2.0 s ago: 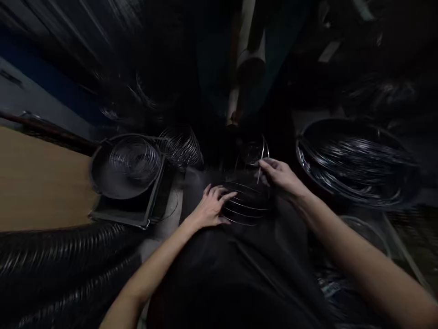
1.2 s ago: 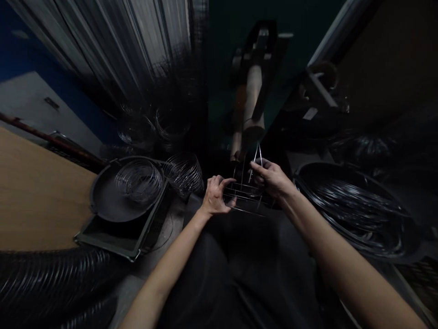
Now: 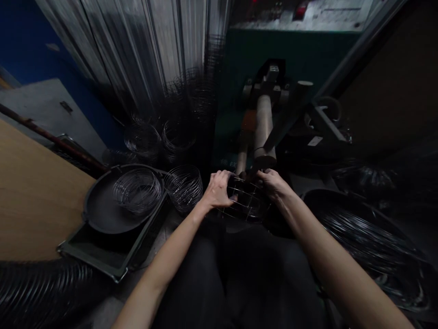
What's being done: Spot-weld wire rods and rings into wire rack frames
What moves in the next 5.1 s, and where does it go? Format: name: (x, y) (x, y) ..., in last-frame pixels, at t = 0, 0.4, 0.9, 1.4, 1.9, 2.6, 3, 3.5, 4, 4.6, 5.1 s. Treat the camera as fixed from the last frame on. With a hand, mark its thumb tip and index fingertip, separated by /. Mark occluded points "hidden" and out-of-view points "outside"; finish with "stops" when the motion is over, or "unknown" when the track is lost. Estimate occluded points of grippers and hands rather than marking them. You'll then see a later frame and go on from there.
wire rack frame with loop handle: (244, 196) (245, 196) (240, 194) (240, 196) (247, 202) (267, 247) (276, 282) (260, 289) (255, 294) (250, 300) (254, 308)
left hand: (235, 195)/(235, 178) (231, 192)/(232, 177) (226, 191)/(225, 177) (225, 190)/(224, 176) (227, 216)/(233, 198) (254, 240)/(245, 250) (271, 241)/(248, 247) (251, 241)/(247, 241) (253, 238)/(248, 238) (237, 232)/(242, 225) (242, 233)/(247, 226)
right hand: (247, 167)/(256, 171) (256, 161)/(262, 166) (246, 166)/(258, 168) (246, 166)/(253, 167) (266, 158)/(272, 163) (314, 242)/(300, 209) (308, 276)/(293, 266) (283, 262)/(277, 258) (277, 257)/(270, 252) (270, 252)/(262, 241) (276, 250)/(266, 237)

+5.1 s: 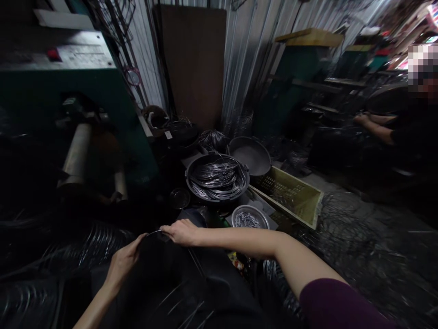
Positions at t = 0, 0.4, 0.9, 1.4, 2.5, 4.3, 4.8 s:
wire rack frame with loop handle: (171, 288) (174, 296) (160, 305) (152, 284) (145, 279) hidden hidden
left hand: (140, 247)/(147, 235) (138, 245)/(144, 240) (112, 234)/(119, 227) (101, 224)/(107, 219) (96, 220)/(102, 218) unknown
right hand: (162, 235)/(159, 231) (166, 234)/(152, 230) (142, 219)/(138, 214) (131, 210)/(129, 204) (122, 206)/(129, 204) (196, 212)/(192, 190) (244, 218)/(239, 215)

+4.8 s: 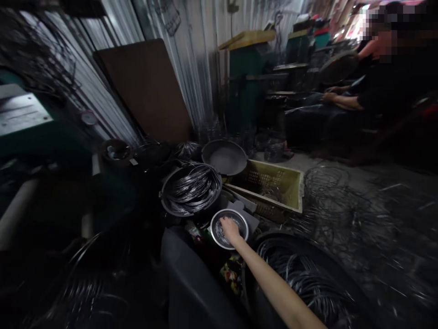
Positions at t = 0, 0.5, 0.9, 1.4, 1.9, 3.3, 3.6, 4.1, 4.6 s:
wire rack frame with loop handle: hidden (71, 312) (56, 312) (42, 306) (50, 298) (44, 302) (36, 320) (96, 306) (106, 313)
short wire rod: hidden hidden (102, 263) (66, 270) (71, 262) hidden hidden hidden hidden
right hand: (225, 225)/(221, 224) (212, 223)/(213, 220) (95, 269)/(111, 262) (59, 274)/(79, 267) (67, 267)/(81, 259) (64, 288)/(83, 277) (38, 310)/(49, 301) (112, 314)/(114, 316) (204, 231)/(210, 228)

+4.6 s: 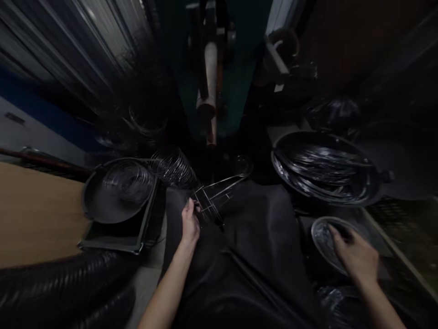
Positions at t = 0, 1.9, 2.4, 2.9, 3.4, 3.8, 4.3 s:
wire rack frame with loop handle: (211, 201) (186, 174) (183, 168) stops
left hand: (190, 198)/(194, 202) (163, 178)/(171, 179) (159, 174)/(168, 176) (161, 172)/(170, 174) (160, 170)/(169, 172) (160, 167)/(169, 170) (157, 163)/(166, 166)
right hand: (323, 218)/(322, 217) (290, 191)/(289, 188) (212, 152)/(215, 155) (208, 151)/(213, 151) (207, 150)/(213, 150) (205, 147)/(211, 148) (222, 157)/(225, 158)

